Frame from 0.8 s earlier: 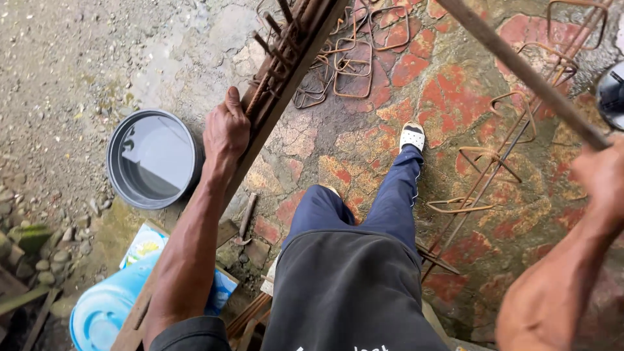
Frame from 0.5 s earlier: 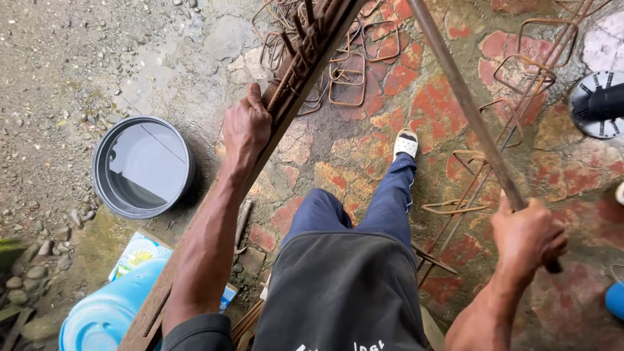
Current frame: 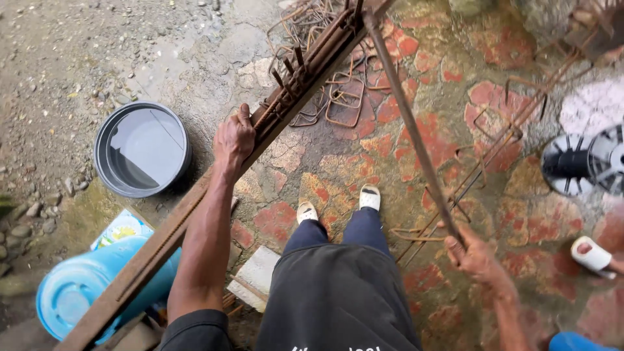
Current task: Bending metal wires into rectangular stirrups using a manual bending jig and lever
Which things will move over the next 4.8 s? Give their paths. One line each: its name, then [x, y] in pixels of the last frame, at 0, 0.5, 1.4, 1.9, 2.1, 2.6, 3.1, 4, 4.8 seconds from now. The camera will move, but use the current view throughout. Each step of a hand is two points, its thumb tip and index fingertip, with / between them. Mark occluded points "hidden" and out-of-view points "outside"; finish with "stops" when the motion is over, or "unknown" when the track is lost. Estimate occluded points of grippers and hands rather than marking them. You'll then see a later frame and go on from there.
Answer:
long metal pipe lever: [414, 137] [412, 145] [370, 151] [308, 139] [321, 128] [324, 138] [345, 166] [509, 150] [502, 101]
thin rusty rebar rod: [261, 119] [254, 123] [262, 118] [261, 119] [262, 118] [265, 118] [261, 120] [261, 116] [269, 101]
left hand: [244, 106]/[245, 134] [242, 103]/[237, 136] [251, 107]/[255, 137] [246, 111]/[258, 136] [248, 114]/[260, 135] [249, 114]/[254, 138] [244, 114]/[250, 139] [250, 112]/[243, 114] [255, 115]/[252, 110]
right hand: [447, 240]/[437, 227] [465, 244]/[448, 256] [359, 262]/[353, 279] [253, 230]/[248, 246] [264, 229]/[255, 248] [318, 126]/[319, 136] [331, 147]/[345, 169] [488, 164]/[497, 187] [481, 101]/[497, 118]

